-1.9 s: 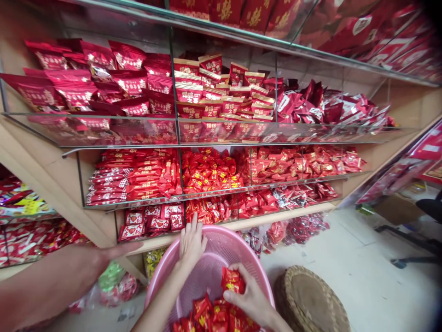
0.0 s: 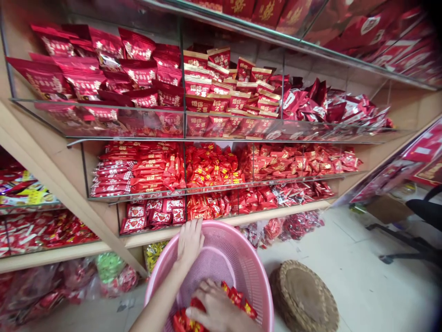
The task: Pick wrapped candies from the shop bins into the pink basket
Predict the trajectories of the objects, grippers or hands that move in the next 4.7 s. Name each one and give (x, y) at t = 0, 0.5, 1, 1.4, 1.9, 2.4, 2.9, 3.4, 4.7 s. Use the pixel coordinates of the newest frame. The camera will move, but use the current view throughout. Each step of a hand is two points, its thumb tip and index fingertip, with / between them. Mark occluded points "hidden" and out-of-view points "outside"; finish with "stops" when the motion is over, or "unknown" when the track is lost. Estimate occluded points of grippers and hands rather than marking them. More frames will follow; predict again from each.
pink plastic basket: (209, 285) (208, 278) (209, 274) (209, 274) (209, 276) (209, 285) (209, 287) (210, 280) (209, 278)
handful of red and yellow candies: hidden hidden (201, 172) (198, 173) (200, 172) (238, 197) (229, 301) hidden hidden
right hand: (190, 312)/(193, 299) (202, 277)/(200, 264) (204, 181)/(195, 164) (201, 187)/(194, 173) (202, 183)/(197, 169) (237, 209)/(230, 190) outside/(240, 319) (241, 317)/(230, 304) (235, 185)/(223, 168)

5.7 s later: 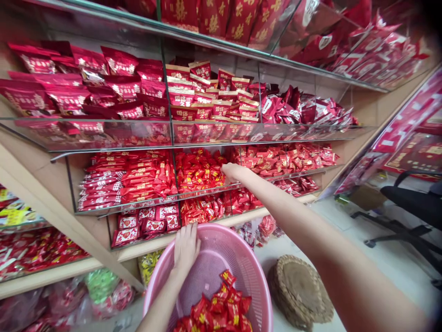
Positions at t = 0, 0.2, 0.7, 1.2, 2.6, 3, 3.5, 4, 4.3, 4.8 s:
small bunch of red and yellow candies: hidden hidden (228, 170) (246, 276) hidden hidden hidden hidden hidden hidden
left hand: (197, 237)/(197, 222) (196, 236)/(197, 222) (196, 236)/(197, 222) (209, 243)/(213, 230) (194, 324)/(194, 302) (167, 263)/(165, 252) (180, 241)/(178, 237) (186, 236)/(184, 236) stops
right hand: (229, 185)/(225, 177) (228, 186)/(225, 177) (234, 176)/(233, 168) (252, 289)/(254, 286) (262, 286)/(266, 270) (253, 269)/(249, 254) (235, 250)/(228, 239) (196, 207)/(196, 203) (182, 208)/(186, 212) (211, 215)/(210, 219)

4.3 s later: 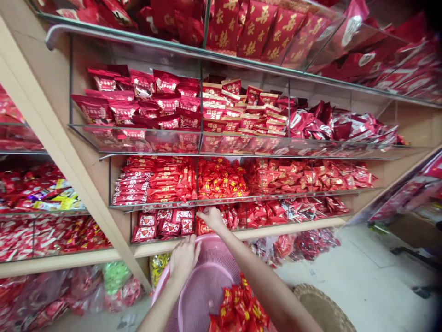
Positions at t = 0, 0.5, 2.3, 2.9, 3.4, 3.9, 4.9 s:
pink plastic basket: (214, 297) (215, 306) (215, 295) (216, 301) stops
flat red candy packet with gold print: hidden hidden hidden (222, 260) hidden hidden (230, 272)
right hand: (197, 213)/(201, 217) (227, 224)/(225, 229) (210, 208)/(210, 214) (223, 253)/(227, 255) unknown

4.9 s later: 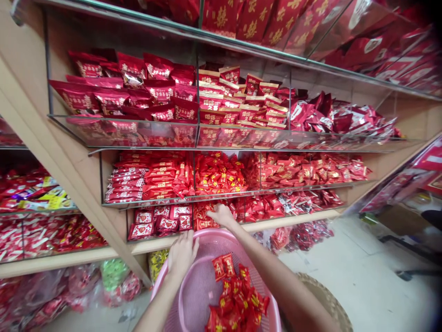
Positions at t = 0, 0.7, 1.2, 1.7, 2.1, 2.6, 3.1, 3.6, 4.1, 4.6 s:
pink plastic basket: (215, 292) (215, 296) (214, 294) (212, 283) (206, 275) (205, 280) (209, 289) (209, 291) (209, 290) (213, 289)
flat red candy packet with gold print: hidden hidden hidden hidden hidden hidden hidden (227, 251) (223, 261) (221, 268)
left hand: (196, 238)/(194, 238) (197, 238)/(194, 238) (196, 238)/(193, 238) (194, 237)/(192, 237) (188, 237)/(187, 237) (187, 239)/(185, 238) (190, 239)/(188, 237) (190, 240)/(189, 237) stops
right hand: (208, 213)/(213, 215) (236, 271)/(233, 261) (225, 258)/(221, 261) (216, 218)/(212, 217) (215, 221)/(211, 217) (205, 225)/(204, 220) (211, 223)/(209, 218) (230, 255)/(230, 248) (232, 252)/(230, 252) (211, 219)/(208, 210)

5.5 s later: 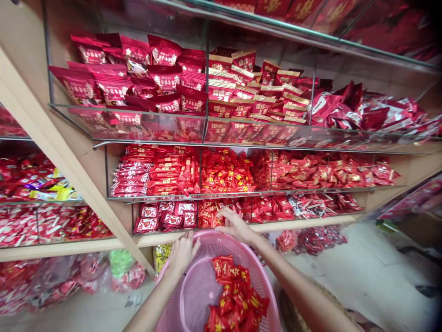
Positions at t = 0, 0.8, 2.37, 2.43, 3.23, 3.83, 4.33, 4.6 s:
flat red candy packet with gold print: hidden (225, 217) (220, 256) (219, 256) hidden hidden hidden hidden
flat red candy packet with gold print: hidden hidden hidden hidden hidden (214, 215) (216, 217) (227, 232)
right hand: (215, 229)/(215, 221) (225, 222)/(222, 220) (224, 260)/(219, 250) (223, 259)/(218, 249) (213, 218)/(211, 210) (213, 220)/(218, 215) (215, 218)/(219, 212) (227, 237)/(228, 229)

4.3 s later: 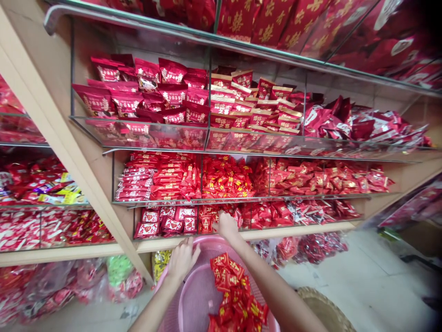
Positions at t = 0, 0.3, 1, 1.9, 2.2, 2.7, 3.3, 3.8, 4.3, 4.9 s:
pink plastic basket: (215, 297) (216, 297) (215, 295) (216, 297) (215, 299) (216, 300) (215, 297) (215, 289) (211, 289) (210, 285)
flat red candy packet with gold print: (217, 222) (227, 237) hidden hidden hidden hidden hidden hidden hidden hidden
flat red candy packet with gold print: hidden hidden hidden (210, 220) (227, 246) (228, 264) hidden hidden hidden hidden
flat red candy packet with gold print: hidden hidden hidden hidden hidden hidden hidden (222, 224) (221, 256) (211, 265)
right hand: (215, 223)/(219, 217) (227, 242)/(229, 234) (222, 236)/(222, 234) (212, 214)/(212, 218) (231, 237)/(234, 243) (237, 269)/(238, 273) (205, 228)/(207, 232) (223, 226)/(223, 234) (226, 251)/(230, 261) (219, 233)/(218, 234)

